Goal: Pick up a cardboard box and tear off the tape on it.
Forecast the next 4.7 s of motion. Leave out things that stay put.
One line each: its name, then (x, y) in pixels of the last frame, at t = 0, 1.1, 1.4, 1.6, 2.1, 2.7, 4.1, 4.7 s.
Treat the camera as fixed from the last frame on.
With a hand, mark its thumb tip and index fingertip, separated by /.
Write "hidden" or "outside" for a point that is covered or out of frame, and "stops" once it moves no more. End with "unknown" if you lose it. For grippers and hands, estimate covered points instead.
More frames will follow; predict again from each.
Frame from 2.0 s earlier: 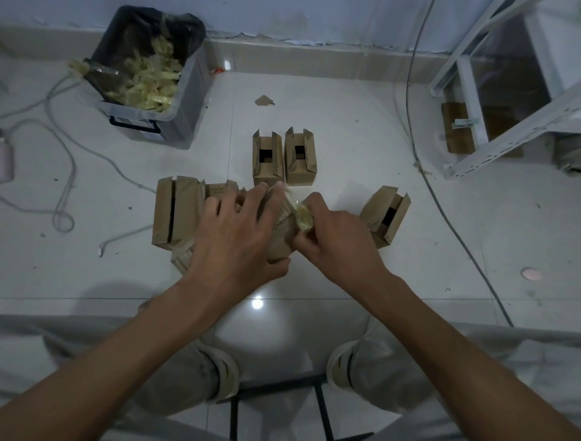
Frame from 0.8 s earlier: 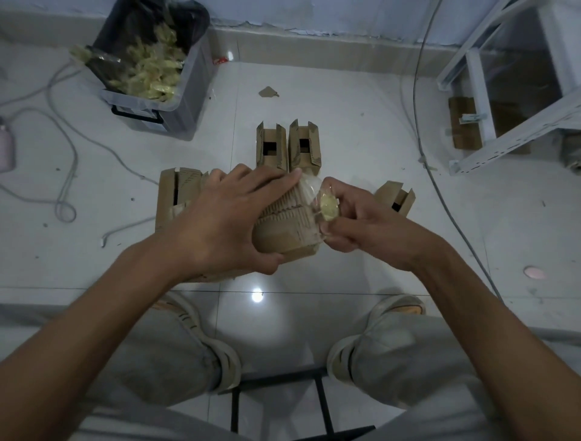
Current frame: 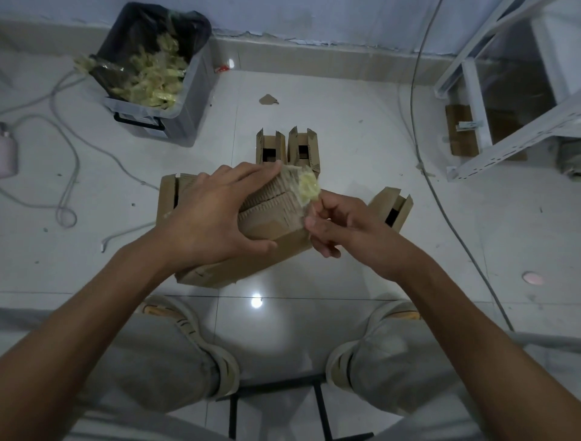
larger brown cardboard box: (259, 227) (270, 223) (265, 220) (269, 222) (267, 221) (272, 222) (271, 220) (266, 212)
crumpled yellowish tape: (308, 188) (311, 210) (298, 204) (304, 207) (298, 209) (312, 206) (355, 216) (299, 180)
left hand: (277, 243)/(277, 159) (281, 261)/(283, 172) (276, 255)/(274, 163) (280, 257)/(279, 168) (276, 259)/(275, 165) (285, 260)/(279, 163) (286, 256)/(282, 175) (280, 243)/(274, 174)
right hand: (309, 220)/(319, 231) (308, 209)/(323, 212) (307, 205)/(296, 198) (314, 203)/(306, 192) (305, 215)/(296, 199) (313, 216)/(305, 218) (343, 198)/(344, 216) (332, 176)/(334, 191)

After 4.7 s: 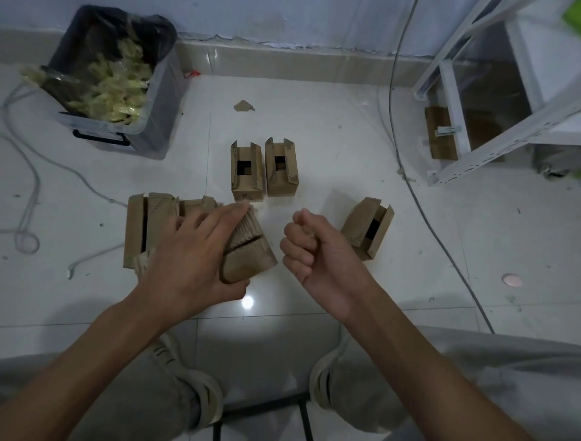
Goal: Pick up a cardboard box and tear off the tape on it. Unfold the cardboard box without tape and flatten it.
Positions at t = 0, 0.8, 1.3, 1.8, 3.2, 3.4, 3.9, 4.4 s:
larger brown cardboard box: (234, 250) (135, 189) (24, 197) (65, 191) (254, 190) (235, 186) (212, 95) (235, 133)
crumpled yellowish tape: (268, 215) (206, 170) (96, 108) hidden hidden hidden hidden hidden
left hand: (249, 284)/(241, 206) (170, 199)/(113, 133) (49, 176)/outside (92, 174)/(13, 135) (230, 137)/(239, 131) (212, 126)/(221, 126) (173, 95)/(120, 67) (170, 152)/(183, 113)
right hand: (303, 211)/(305, 230) (211, 163)/(202, 154) (82, 96)/(100, 98) (142, 116)/(133, 118) (300, 176)/(289, 98) (276, 142)/(291, 125) (285, 83)/(282, 107) (330, 96)/(292, 120)

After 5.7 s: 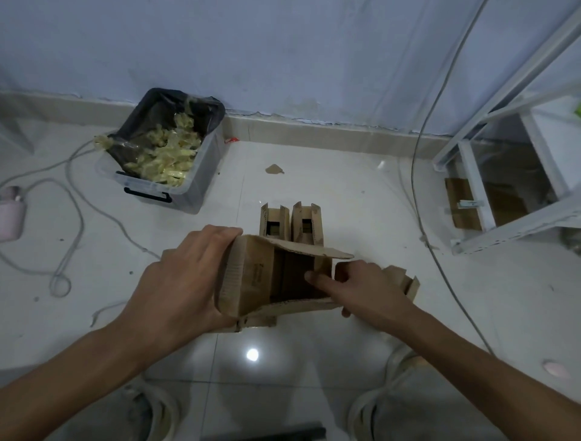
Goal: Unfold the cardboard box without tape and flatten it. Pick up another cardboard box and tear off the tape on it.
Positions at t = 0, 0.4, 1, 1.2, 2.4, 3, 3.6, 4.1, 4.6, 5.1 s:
larger brown cardboard box: (277, 277) (272, 271) (250, 254) (227, 233) (294, 204) (290, 134) (285, 160) stops
small brown cardboard box: (307, 225) (307, 225) (307, 225) (307, 225) (307, 225) (307, 225) (307, 225) (307, 225) (307, 225) (317, 217)
left hand: (252, 323)/(245, 239) (237, 313)/(230, 234) (227, 294)/(213, 218) (216, 275)/(202, 224) (248, 181)/(239, 186) (267, 133)/(258, 114) (270, 170)/(263, 150) (270, 162)/(262, 150) (280, 187)/(272, 182) (319, 208)/(296, 204)
right hand: (306, 270)/(337, 294) (337, 269)/(358, 284) (244, 268)/(242, 262) (207, 260)/(195, 243) (375, 140)/(321, 163) (319, 142)/(324, 129) (308, 170)/(306, 158) (311, 165)/(306, 154) (306, 219)/(327, 210) (331, 220)/(329, 218)

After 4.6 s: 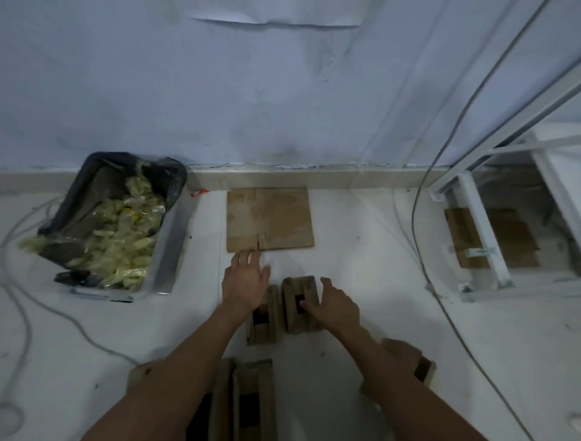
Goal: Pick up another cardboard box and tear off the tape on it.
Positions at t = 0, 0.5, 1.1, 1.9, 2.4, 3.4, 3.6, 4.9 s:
small brown cardboard box: (300, 305) (315, 322) outside (274, 405) outside outside outside outside
left hand: (265, 266)/(256, 255) (317, 328)/(288, 311) (243, 421)/(226, 425) outside/(191, 395) outside/(131, 398) outside/(184, 421) outside/(196, 411) outside/(228, 439)
right hand: (300, 301)/(323, 280) (332, 329)/(329, 322) (299, 408)/(319, 399) (342, 382)/(314, 348) outside/(277, 360) (292, 406)/(298, 363) outside/(246, 405) outside/(255, 433)

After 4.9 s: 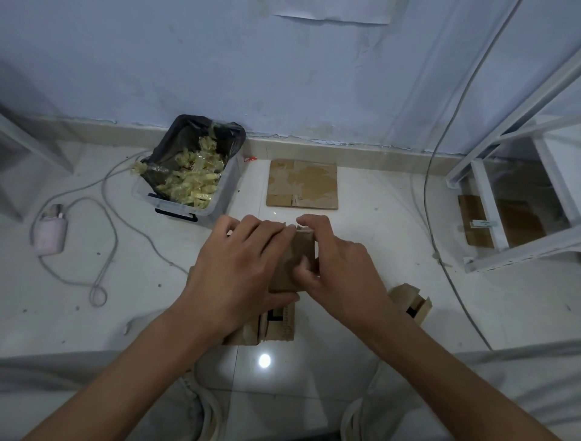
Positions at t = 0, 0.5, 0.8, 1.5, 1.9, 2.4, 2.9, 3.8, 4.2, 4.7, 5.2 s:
small brown cardboard box: (289, 259) (282, 261) (282, 267) (282, 276) (280, 293) (281, 281) (280, 263) (287, 261) (271, 244) (292, 264) (285, 253)
clear tape strip: hidden (298, 261) (298, 258) (297, 268) (300, 275) (301, 267) (299, 268) (303, 254) (286, 241) (312, 262) (312, 236)
left hand: (296, 294)/(282, 232) (296, 291)/(281, 225) (291, 305)/(286, 233) (285, 307)/(285, 242) (281, 324)/(291, 260) (286, 314)/(292, 243) (283, 296)/(283, 227) (292, 294)/(282, 229) (276, 277)/(261, 211) (302, 296)/(283, 231) (302, 290)/(277, 223)
right hand: (300, 257)/(300, 221) (307, 244)/(295, 221) (305, 246)/(299, 242) (310, 262)/(305, 255) (307, 284)/(313, 282) (307, 267)/(305, 267) (298, 258)/(317, 275) (291, 261)/(318, 278) (302, 251)/(323, 270) (307, 248)/(325, 265) (308, 241)/(330, 257)

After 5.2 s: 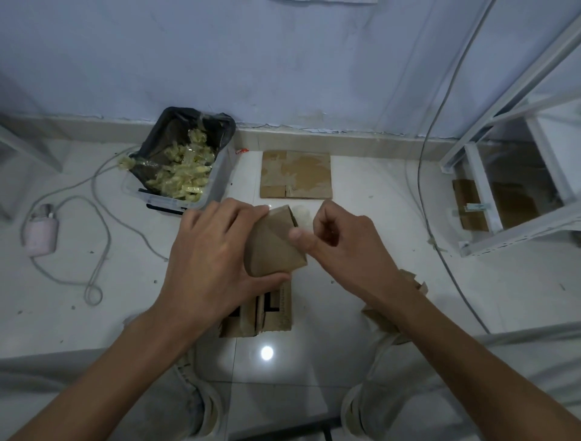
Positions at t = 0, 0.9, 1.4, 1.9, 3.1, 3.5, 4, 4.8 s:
small brown cardboard box: (274, 242) (268, 215) (274, 212) (269, 222) (261, 227) (271, 249) (260, 249) (254, 237)
clear tape strip: (300, 223) (302, 222) (304, 215) (304, 211) (312, 224) (317, 251) (309, 241) (318, 222)
left hand: (292, 278)/(265, 212) (283, 268)/(261, 211) (284, 263)/(244, 201) (282, 263)/(247, 201) (274, 264)/(254, 199) (269, 284)/(273, 211) (258, 284)/(264, 208) (254, 275)/(249, 200)
right hand: (295, 228)/(320, 244) (311, 221)/(311, 241) (322, 215)/(317, 236) (307, 214)/(310, 245) (321, 229)/(313, 248) (322, 258)/(322, 268) (311, 233)/(308, 253) (330, 223)/(330, 224)

